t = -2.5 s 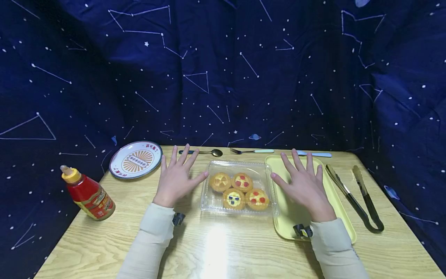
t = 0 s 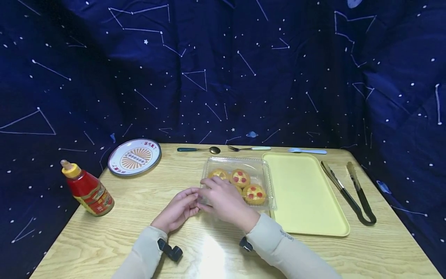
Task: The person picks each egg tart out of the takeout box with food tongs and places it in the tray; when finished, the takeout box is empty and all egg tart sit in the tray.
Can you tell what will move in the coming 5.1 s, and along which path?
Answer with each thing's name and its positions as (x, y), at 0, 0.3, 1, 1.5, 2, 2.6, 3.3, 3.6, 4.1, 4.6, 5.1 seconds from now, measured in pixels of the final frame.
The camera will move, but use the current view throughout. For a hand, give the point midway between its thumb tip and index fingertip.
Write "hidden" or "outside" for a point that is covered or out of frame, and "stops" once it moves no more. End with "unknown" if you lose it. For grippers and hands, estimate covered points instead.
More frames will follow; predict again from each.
right hand: (203, 200) (205, 199) (205, 196) (213, 191) (219, 191) (238, 191) (255, 192) (258, 191) (261, 188) (261, 183) (271, 154)

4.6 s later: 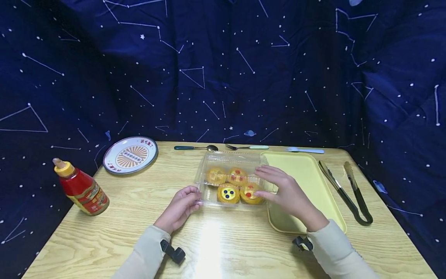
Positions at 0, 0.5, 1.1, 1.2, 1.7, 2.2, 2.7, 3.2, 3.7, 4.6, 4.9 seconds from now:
clear plastic takeout box with hinged lid: (234, 178) (235, 174) (235, 168) (235, 166) (236, 161) stops
right hand: (259, 183) (270, 153) (278, 132) (277, 129) (275, 126) (271, 137) (270, 141) (276, 142) (285, 149) (333, 174) (345, 179)

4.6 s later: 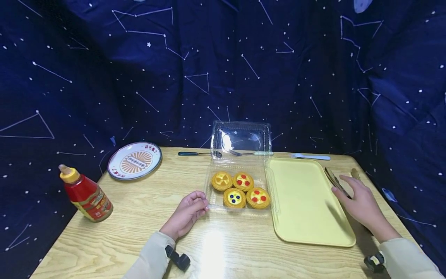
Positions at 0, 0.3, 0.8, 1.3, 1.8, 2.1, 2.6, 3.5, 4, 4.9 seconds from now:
metal food tongs with black handle: (355, 200) (355, 200) (355, 200) (356, 200) (357, 195) (347, 188) (323, 187) (271, 184) (257, 184) (247, 184)
right hand: (340, 181) (352, 186) (354, 186) (357, 186) (355, 184) (349, 181) (322, 180) (269, 180) (252, 181) (242, 183)

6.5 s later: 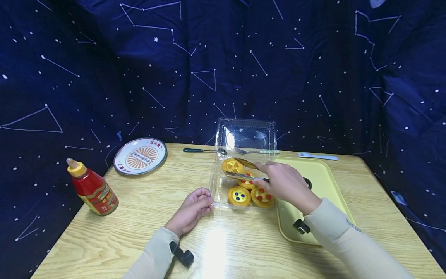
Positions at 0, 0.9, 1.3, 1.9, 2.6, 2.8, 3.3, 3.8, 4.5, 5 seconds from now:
metal food tongs with black handle: (261, 176) (308, 179) (322, 182) (320, 183) (319, 182) (321, 180) (315, 182) (297, 188) (280, 186) (277, 185)
egg tart with yellow fruit pieces: (233, 167) (274, 165) (290, 166) (291, 169) stops
right hand: (259, 173) (302, 175) (316, 177) (314, 178) (312, 176) (315, 175) (310, 177) (292, 183) (276, 183) (272, 183)

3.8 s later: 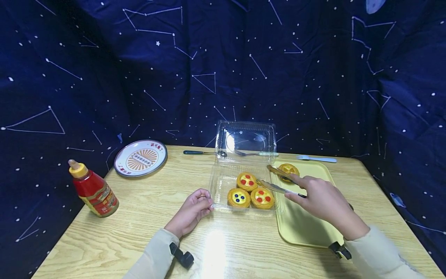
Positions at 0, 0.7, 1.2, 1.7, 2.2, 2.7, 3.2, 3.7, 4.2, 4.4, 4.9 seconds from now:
metal food tongs with black handle: (296, 189) (280, 187) (276, 186) (273, 186) (271, 185) (276, 183) (289, 178) (312, 176) (335, 178) (338, 181) (341, 187)
egg tart with red berries: (247, 181) (247, 181) (247, 181) (245, 181) (245, 180) (247, 174) (258, 167) (278, 160) (302, 160) (307, 163) (311, 171)
right hand: (291, 184) (275, 185) (271, 184) (268, 185) (266, 184) (271, 181) (283, 175) (305, 171) (327, 172) (330, 174) (334, 181)

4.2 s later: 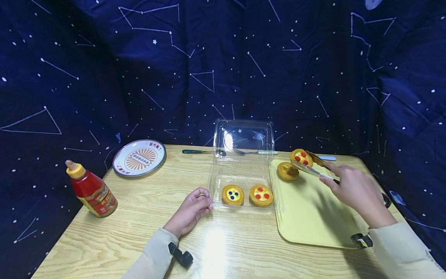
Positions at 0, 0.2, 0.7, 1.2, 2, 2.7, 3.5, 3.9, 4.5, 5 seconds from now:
metal food tongs with black handle: (334, 177) (337, 179) (340, 185) (339, 187) (331, 181) (300, 184) (273, 192) (268, 193) (265, 193) (275, 190)
egg tart with red berries: (301, 159) (306, 162) (310, 170) (311, 173) stops
right hand: (326, 170) (329, 172) (333, 179) (333, 182) (325, 175) (296, 178) (266, 191) (260, 192) (257, 194) (266, 190)

